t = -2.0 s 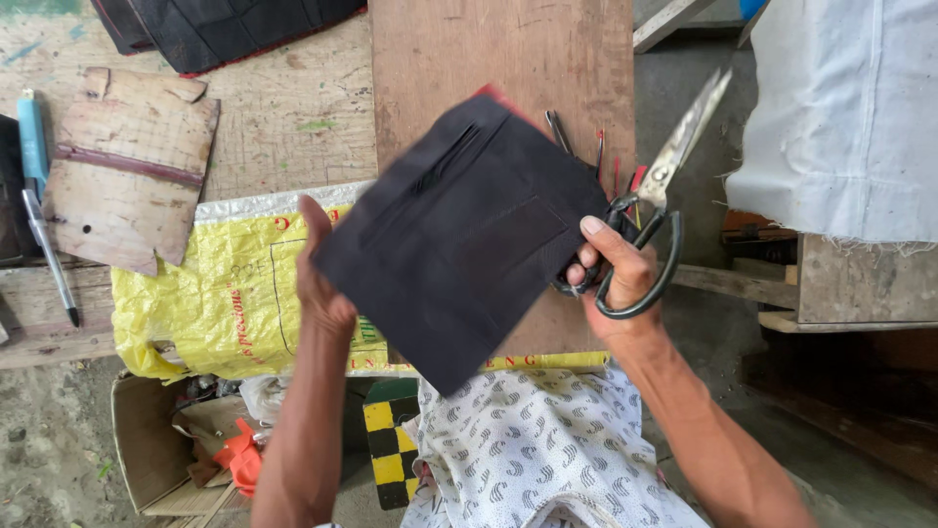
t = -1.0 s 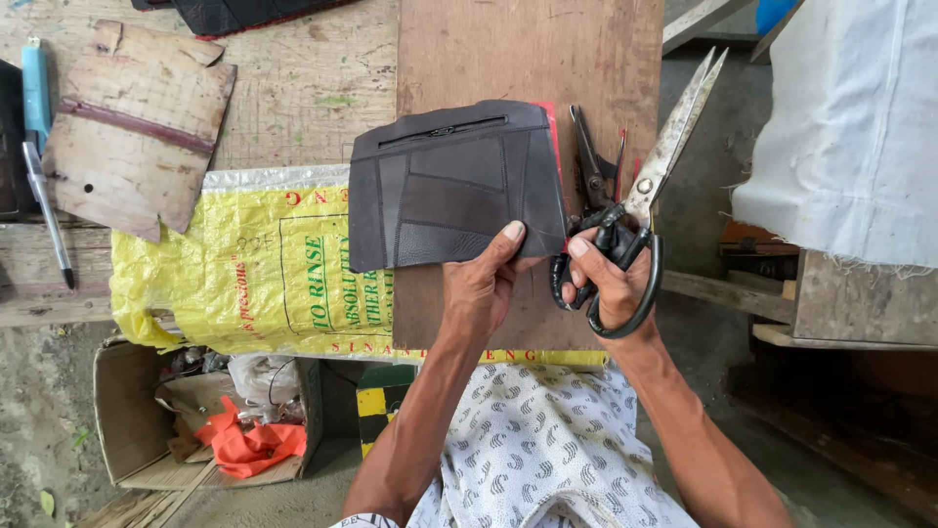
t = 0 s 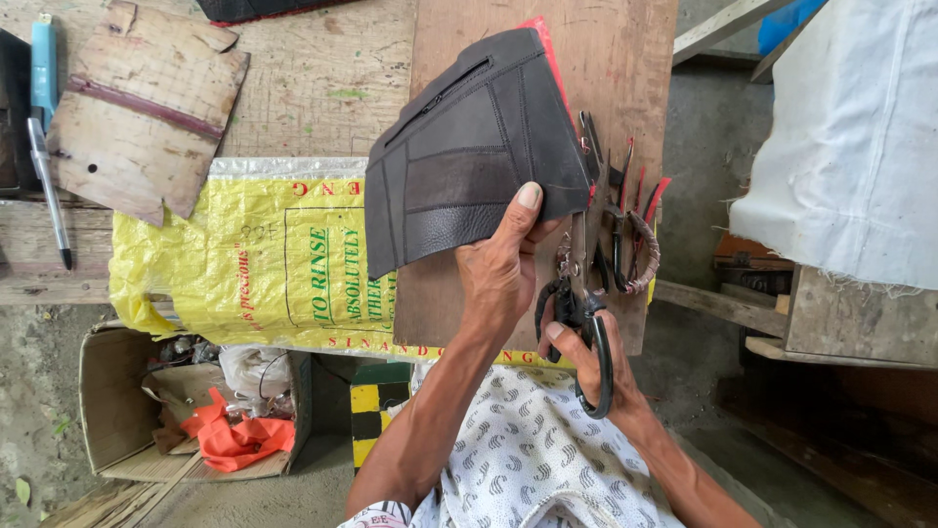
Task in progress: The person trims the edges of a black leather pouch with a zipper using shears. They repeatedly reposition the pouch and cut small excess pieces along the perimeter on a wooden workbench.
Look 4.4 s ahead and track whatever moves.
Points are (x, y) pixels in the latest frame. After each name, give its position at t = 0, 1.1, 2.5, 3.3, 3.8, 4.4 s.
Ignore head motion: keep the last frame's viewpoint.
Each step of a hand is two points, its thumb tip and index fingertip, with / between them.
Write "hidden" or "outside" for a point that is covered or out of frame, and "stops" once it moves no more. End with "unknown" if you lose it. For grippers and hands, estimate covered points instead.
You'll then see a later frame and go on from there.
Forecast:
black leather zipper pouch: (478, 153) (475, 149) (473, 157) (499, 213) (506, 234) (506, 240)
large black-handled shears: (577, 286) (594, 285) (594, 299) (602, 316) (614, 326) (613, 326)
left hand: (528, 195)/(519, 173) (534, 206)/(530, 189) (536, 215)/(538, 203) (530, 276)/(529, 271) (537, 300)/(553, 305) (538, 303)/(561, 310)
right hand: (553, 328)/(546, 324) (570, 330)/(568, 339) (579, 345)/(574, 352) (583, 360)/(577, 370) (585, 350)/(583, 363) (589, 351)/(583, 358)

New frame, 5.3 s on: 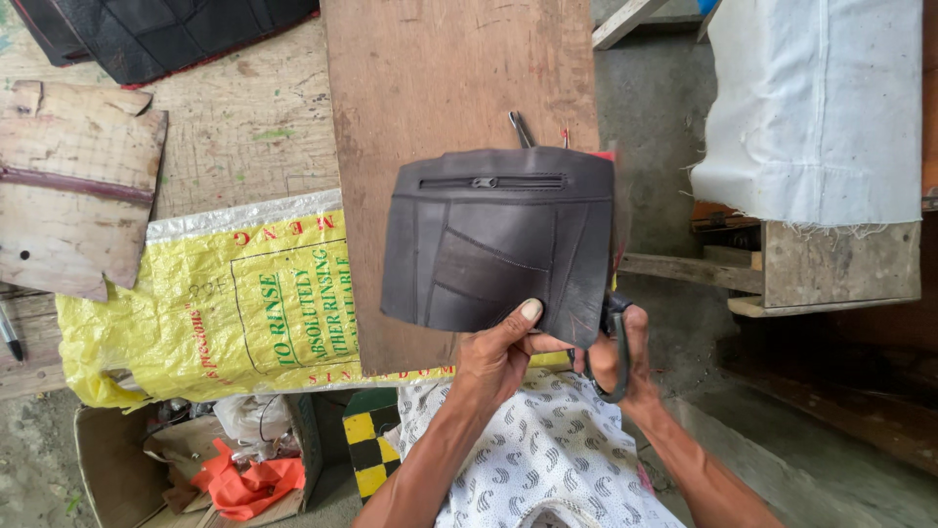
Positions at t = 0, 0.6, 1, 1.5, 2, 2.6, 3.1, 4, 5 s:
black leather zipper pouch: (500, 245) (375, 191) (353, 191) (312, 196) (297, 199) (273, 212) (346, 213) (424, 190) (418, 123)
large black-handled shears: (611, 302) (653, 227) (652, 215) (574, 234) (595, 241) (523, 126) (566, 132) (576, 209) (618, 274)
scissors with pink cloth-wrapped handles: (517, 236) (517, 236) (541, 197) (469, 218) (467, 226) (421, 294) stops
left hand: (526, 309)/(540, 295) (420, 265)/(395, 237) (362, 264)/(342, 231) (343, 260)/(313, 226) (325, 267)/(298, 238) (309, 284)/(279, 253) (311, 288)/(293, 268) (436, 268)/(417, 237) (413, 192)/(408, 138)
right hand: (585, 315)/(578, 328) (623, 257)/(623, 262) (618, 252)/(624, 264) (538, 278)/(545, 286) (551, 295)/(557, 295) (493, 160)/(523, 168) (542, 176)/(583, 167) (560, 239)/(542, 256) (578, 312)/(587, 325)

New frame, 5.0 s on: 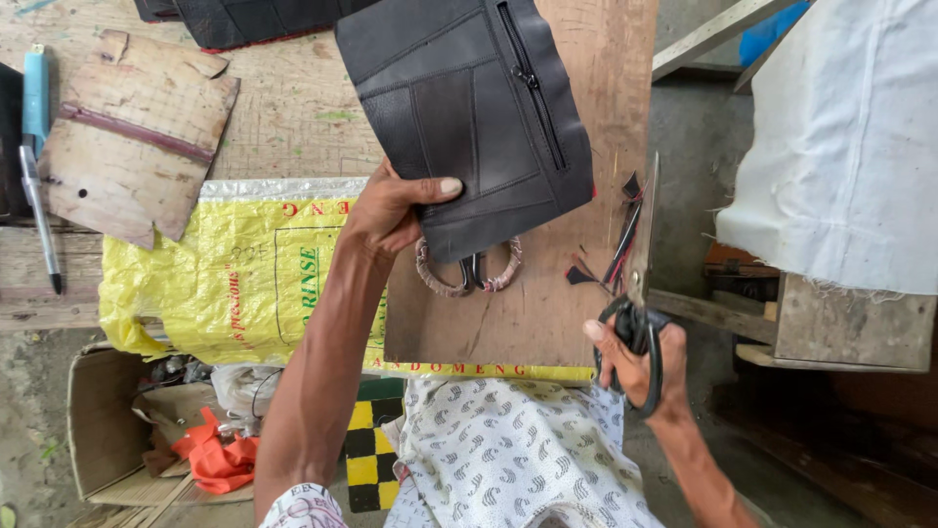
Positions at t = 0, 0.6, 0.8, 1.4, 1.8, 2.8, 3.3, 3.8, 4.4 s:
black leather zipper pouch: (469, 120) (488, 137) (491, 149) (481, 161) (482, 161) (467, 162) (465, 167) stops
large black-handled shears: (636, 293) (607, 303) (606, 300) (598, 299) (597, 303) (601, 297) (600, 300) (602, 302) (599, 311)
left hand: (454, 186)/(454, 133) (468, 200)/(474, 151) (471, 214)/(459, 145) (466, 225)/(449, 157) (463, 227)/(442, 158) (461, 240)/(439, 171) (465, 242)/(448, 173) (465, 240)/(443, 171) (460, 240)/(439, 175)
right hand: (593, 325)/(598, 339) (577, 347)/(582, 355) (576, 343)/(581, 351) (570, 342)/(575, 349) (576, 346)/(576, 350) (587, 341)/(585, 348) (591, 350)/(591, 358) (594, 354)/(589, 360) (585, 349)/(590, 376)

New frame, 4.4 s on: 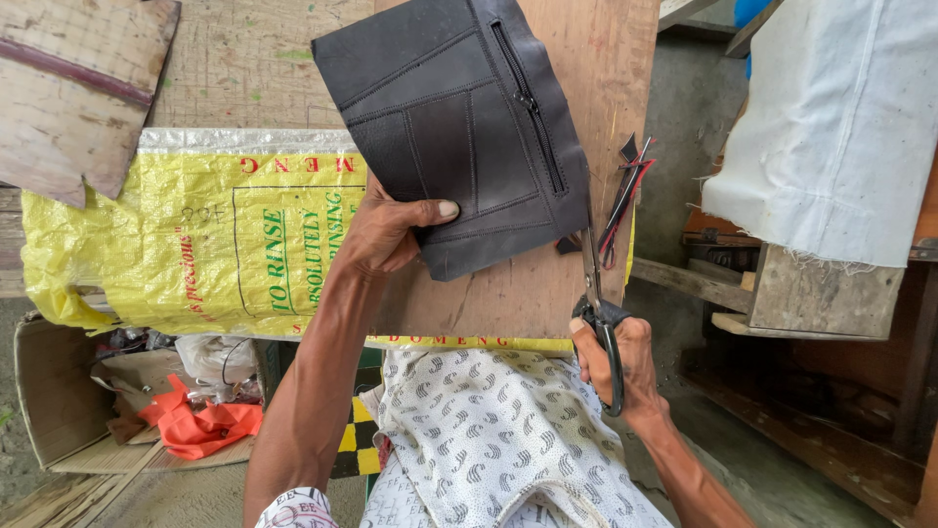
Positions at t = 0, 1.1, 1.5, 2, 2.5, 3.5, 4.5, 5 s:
black leather zipper pouch: (454, 132) (480, 159) (474, 160) (472, 160) (474, 160) (500, 205) stops
large black-handled shears: (592, 286) (606, 296) (603, 296) (601, 297) (601, 306) (612, 319) (611, 318) (608, 327)
left hand: (449, 209)/(427, 137) (468, 237)/(469, 187) (463, 238)/(466, 184) (462, 237)/(466, 188) (462, 236)/(464, 188) (472, 257)/(475, 211) (472, 253)/(475, 215) (466, 262)/(462, 191)
right hand: (576, 325)/(581, 352) (584, 335)/(583, 343) (586, 338)/(583, 346) (585, 340)/(578, 351) (578, 336)/(582, 366) (589, 344)/(588, 351) (593, 352)/(586, 366) (583, 349)/(585, 379)

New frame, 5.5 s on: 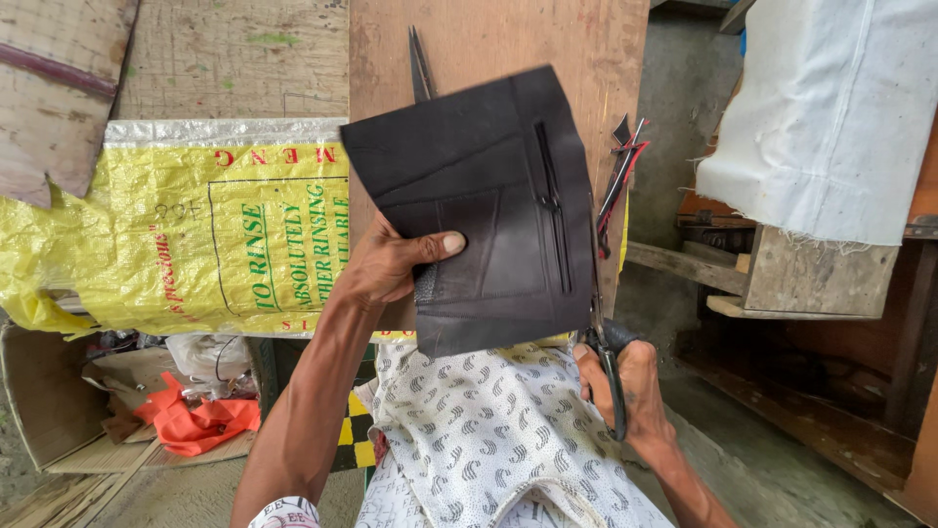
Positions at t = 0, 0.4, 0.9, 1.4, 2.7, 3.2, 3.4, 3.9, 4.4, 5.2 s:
black leather zipper pouch: (478, 208) (497, 229) (494, 228) (493, 228) (495, 230) (495, 230) (495, 230) (494, 232) (494, 241) (496, 245)
left hand: (456, 241)/(457, 198) (473, 257)/(477, 212) (468, 256)/(470, 211) (467, 256)/(472, 219) (464, 241)/(467, 206) (462, 240)/(466, 204) (463, 241)/(466, 205) (465, 243)/(468, 204) (463, 250)/(467, 214) (468, 253)/(470, 214)
right hand: (581, 349)/(583, 369) (588, 346)/(583, 344) (588, 348)/(586, 351) (589, 347)/(590, 365) (573, 348)/(571, 354) (583, 351)/(581, 360) (585, 349)/(578, 355) (579, 347)/(574, 352) (566, 351)/(571, 347) (577, 359)/(569, 356)

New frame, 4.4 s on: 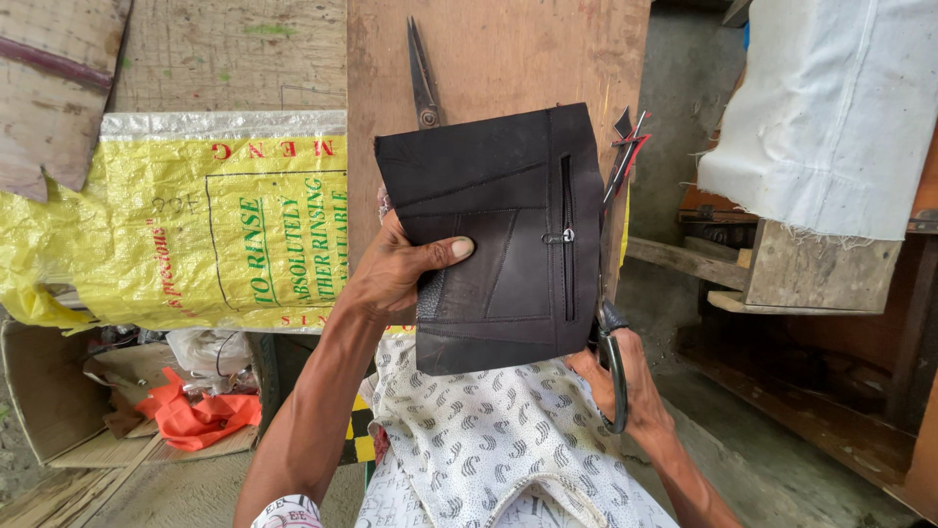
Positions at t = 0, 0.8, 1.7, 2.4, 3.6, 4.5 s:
black leather zipper pouch: (495, 239) (497, 243) (498, 244) (503, 250) (507, 247) (506, 255)
right hand: (567, 350)/(572, 345) (579, 358)/(570, 354) (575, 345)/(581, 346) (583, 348)/(576, 353) (582, 342)/(577, 347) (593, 333)/(588, 331)

